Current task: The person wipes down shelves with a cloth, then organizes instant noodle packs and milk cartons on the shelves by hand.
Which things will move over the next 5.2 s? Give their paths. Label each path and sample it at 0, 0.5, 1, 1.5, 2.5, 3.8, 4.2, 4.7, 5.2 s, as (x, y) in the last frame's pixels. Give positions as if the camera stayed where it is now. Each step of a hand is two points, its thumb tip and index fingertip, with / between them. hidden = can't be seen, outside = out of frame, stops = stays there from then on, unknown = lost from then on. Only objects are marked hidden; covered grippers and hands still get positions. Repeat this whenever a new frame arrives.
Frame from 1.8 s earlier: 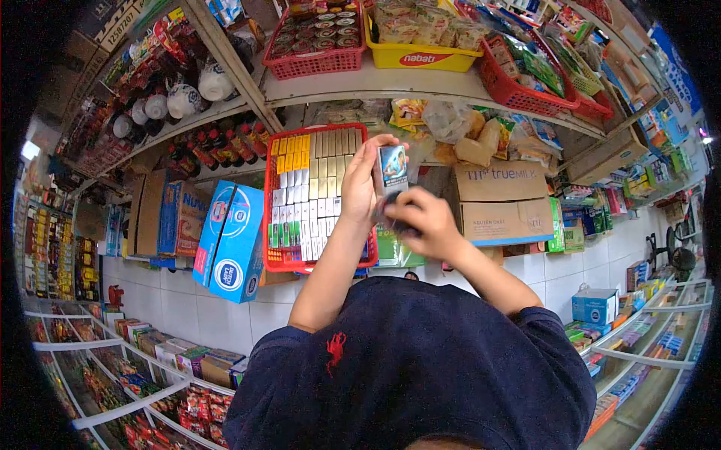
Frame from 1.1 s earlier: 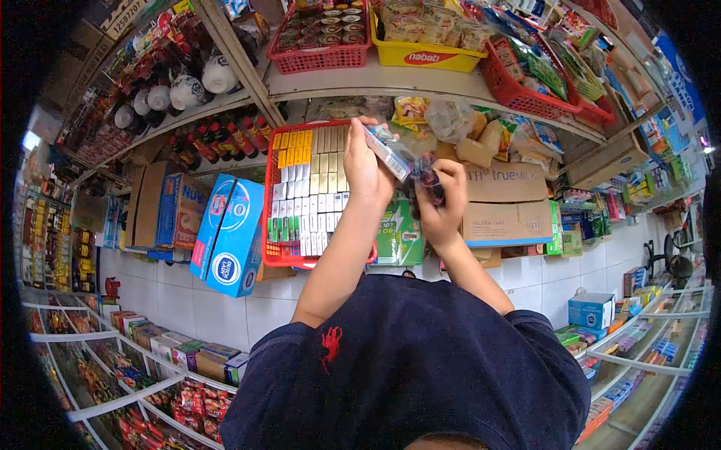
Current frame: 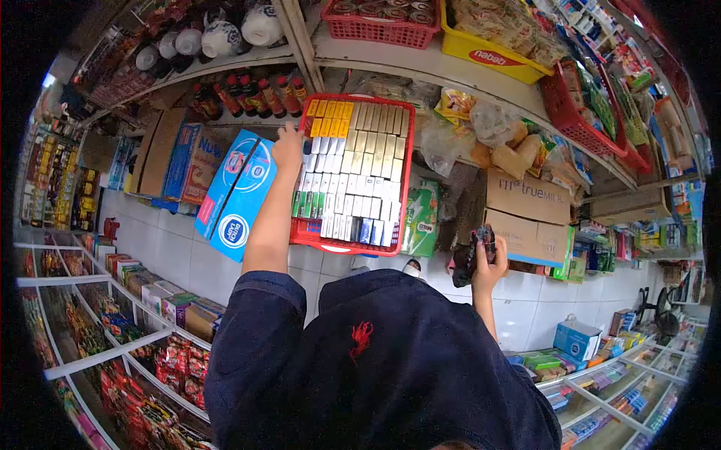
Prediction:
dark multicolored cloth: (475, 252) (421, 222) (277, 231) (281, 235) (299, 236) (460, 186) (480, 200) stops
gold cigarette pack: hidden hidden hidden (364, 166) (364, 162) (499, 201) (510, 199) (534, 204) (519, 224)
left hand: (304, 133)/(290, 129) (409, 247)/(403, 208) (287, 243)/(269, 233) (278, 241)/(264, 239) (299, 244)/(284, 228) (472, 193)/(457, 160) (489, 214)/(473, 161) (491, 222)/(479, 157) (498, 221)/(483, 153)
right hand: (479, 244)/(484, 239) (430, 216)/(441, 201) (375, 168)/(378, 158) (364, 176)/(369, 155) (366, 177)/(366, 148) (488, 226)/(515, 196) (491, 220)/(519, 199) (500, 240)/(532, 231) (495, 253)/(535, 235)

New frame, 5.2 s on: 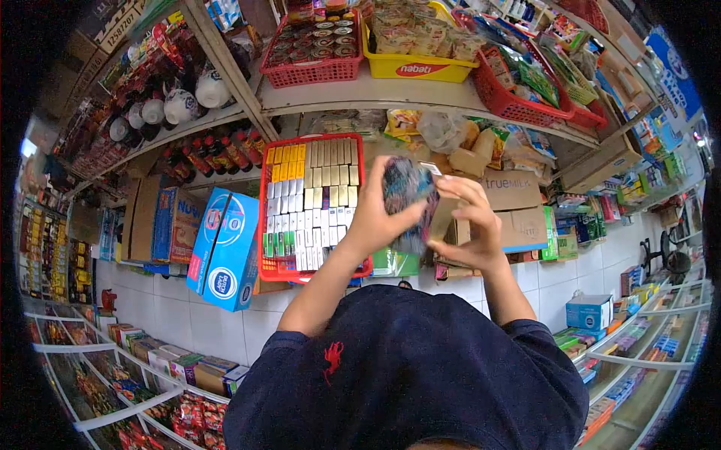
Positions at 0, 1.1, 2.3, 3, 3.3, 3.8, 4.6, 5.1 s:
dark multicolored cloth: (408, 197) (409, 211) (406, 199) (395, 199) (388, 208) (385, 194) (366, 194) (389, 203)
gold cigarette pack: (442, 205) (441, 211) (438, 197) (438, 193) (424, 195) (424, 202) (421, 207) (447, 180)
left hand: (424, 208)/(396, 154) (424, 222)/(403, 173) (422, 215)/(406, 170) (406, 206)/(384, 165) (401, 222)/(379, 176) (402, 201)/(373, 164) (373, 183)/(368, 167) (405, 211)/(377, 172)
right hand: (431, 239)/(456, 209) (429, 239)/(445, 209) (429, 229)/(459, 167) (425, 227)/(456, 175) (413, 227)/(438, 175) (413, 235)/(444, 181) (433, 244)/(467, 181) (458, 192)/(474, 153)

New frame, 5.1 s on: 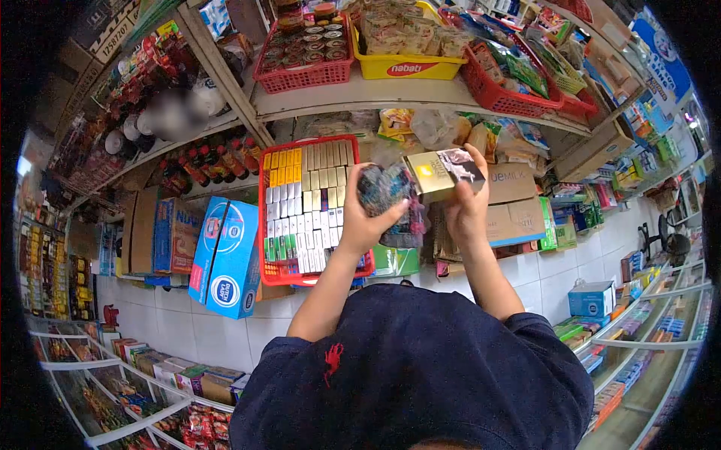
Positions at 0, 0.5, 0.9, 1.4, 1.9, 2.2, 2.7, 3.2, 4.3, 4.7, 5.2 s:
dark multicolored cloth: (390, 197) (389, 187) (372, 178) (443, 200) (426, 187) (440, 201) (452, 202) (406, 179) (345, 180) (264, 268) (272, 276)
gold cigarette pack: (444, 172) (445, 179) (429, 179) (466, 191) (465, 194) (464, 182) (469, 173) (454, 161) (365, 205) (322, 188) (328, 189)
left hand: (405, 204)/(376, 167) (410, 191)/(378, 164) (393, 180)/(367, 160) (451, 211)/(443, 173) (443, 196)/(421, 161) (449, 216)/(433, 180) (454, 223)/(446, 180) (419, 183)/(397, 154) (350, 183)/(332, 170) (264, 262)/(250, 258) (268, 273)/(255, 267)
right hand: (456, 182)/(469, 145) (464, 174)/(461, 151) (427, 199)/(445, 163) (466, 201)/(464, 176) (449, 218)/(458, 173) (497, 183)/(462, 160) (501, 168)/(471, 146) (462, 165)/(474, 131) (364, 229)/(364, 185) (318, 206)/(318, 174) (324, 193)/(331, 170)

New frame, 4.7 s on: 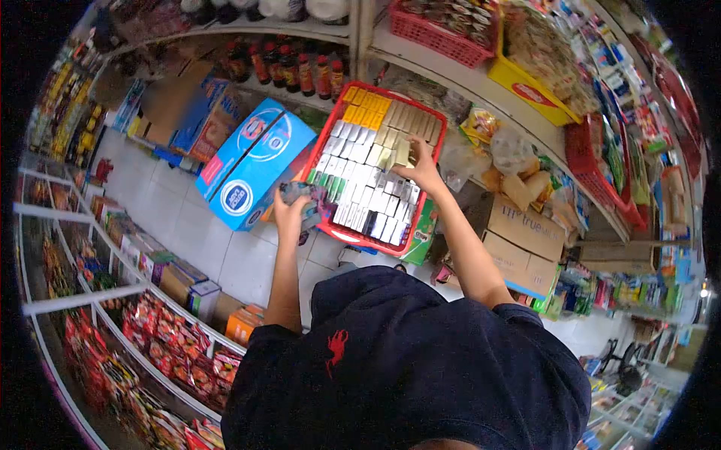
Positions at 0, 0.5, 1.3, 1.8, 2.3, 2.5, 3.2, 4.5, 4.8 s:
dark multicolored cloth: (304, 201) (308, 214) (366, 214) (455, 245) (466, 265) (463, 261) (465, 211) (458, 242) (478, 225)
silver cigarette pack: hidden hidden hidden hidden hidden hidden (442, 194) (441, 190) (459, 212)
left hand: (309, 196)/(293, 184) (306, 209)/(294, 196) (350, 206)/(351, 197) (389, 201)/(389, 188) (408, 203)/(405, 183) (407, 204)/(405, 184) (445, 188)/(446, 165) (425, 152)/(443, 156) (449, 173)/(456, 172)
right hand: (393, 170)/(407, 138) (401, 159)/(416, 139) (373, 219)/(378, 191) (456, 240)/(464, 225) (466, 261)/(475, 250) (464, 258)/(474, 246) (452, 224)/(476, 189) (451, 239)/(464, 216) (471, 224)/(486, 198)

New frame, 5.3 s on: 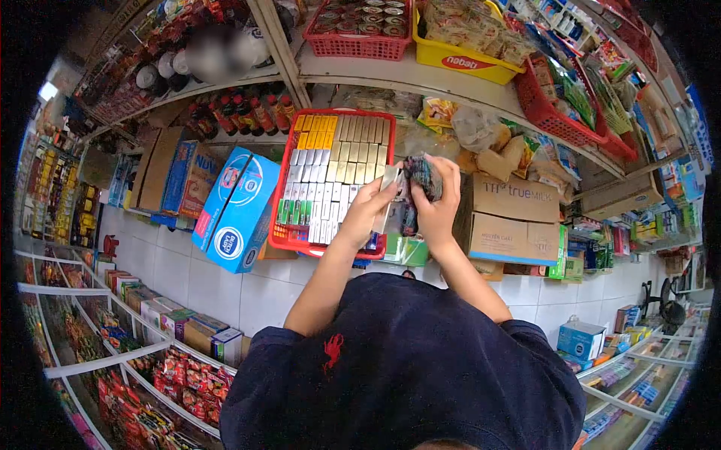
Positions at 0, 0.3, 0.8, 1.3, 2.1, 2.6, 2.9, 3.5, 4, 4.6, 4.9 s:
dark multicolored cloth: (418, 187) (395, 196) (407, 188) (414, 195) (451, 180) (408, 217) (406, 190) (410, 182) (447, 189) (423, 178) (449, 214)
silver cigarette pack: (390, 197) (379, 177) (380, 175) (384, 162) (383, 173) (381, 177) (389, 174) (385, 175) (398, 179) (395, 193) (363, 175)
left hand: (391, 186)/(405, 172) (348, 159)/(374, 139) (347, 154)/(386, 140) (343, 150)/(376, 137) (345, 151)/(364, 123) (347, 158)/(362, 130) (356, 155)/(376, 129) (353, 154)/(374, 129) (371, 158)/(385, 137) (391, 172)/(402, 150) (369, 171)/(356, 148)
right hand: (413, 187)/(426, 159) (394, 210)/(394, 181) (404, 198)/(404, 169) (405, 205)/(399, 189) (440, 193)/(439, 168) (402, 227)/(394, 209) (406, 203)/(398, 179) (407, 196)/(401, 167) (443, 198)/(438, 163) (428, 182)/(414, 158) (455, 207)/(449, 188)

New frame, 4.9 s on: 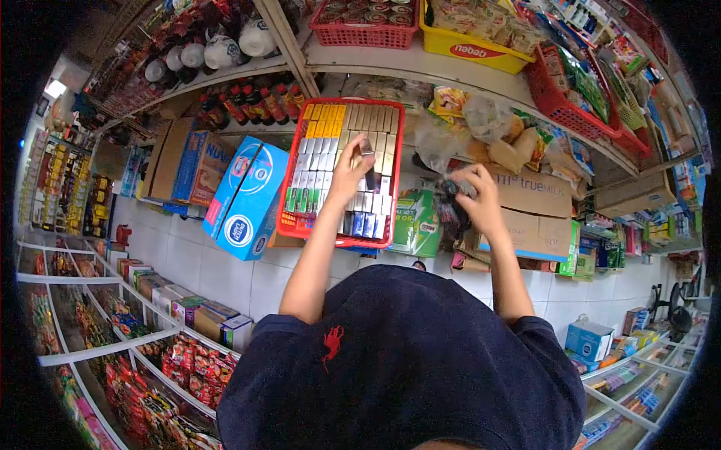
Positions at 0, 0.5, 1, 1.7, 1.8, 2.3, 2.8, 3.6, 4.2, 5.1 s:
dark multicolored cloth: (454, 204) (459, 238) (391, 221) (270, 287) (270, 284) (326, 181) (437, 190) (462, 169) (456, 163) (458, 223)
silver cigarette pack: (367, 163) (369, 178) hidden hidden hidden hidden hidden hidden hidden hidden
white and green cigarette pack: hidden hidden hidden (313, 197) (311, 197) (355, 173) (462, 167) (467, 202) (479, 188) (494, 169)
left hand: (373, 159)/(361, 136) (368, 182)/(367, 157) (399, 226)/(392, 203) (265, 290)/(259, 289) (264, 287)/(257, 285) (344, 198)/(331, 162) (459, 211)/(448, 187) (480, 176)/(470, 157) (474, 177)/(464, 154) (465, 242)/(464, 220)
right hand: (460, 196)/(454, 177) (466, 233)/(463, 216) (399, 226)/(394, 197) (311, 215)/(315, 189) (309, 210)/(312, 185) (364, 148)/(339, 138) (494, 158)/(462, 136) (498, 177)/(466, 151) (480, 178)/(487, 168) (509, 152)/(515, 134)

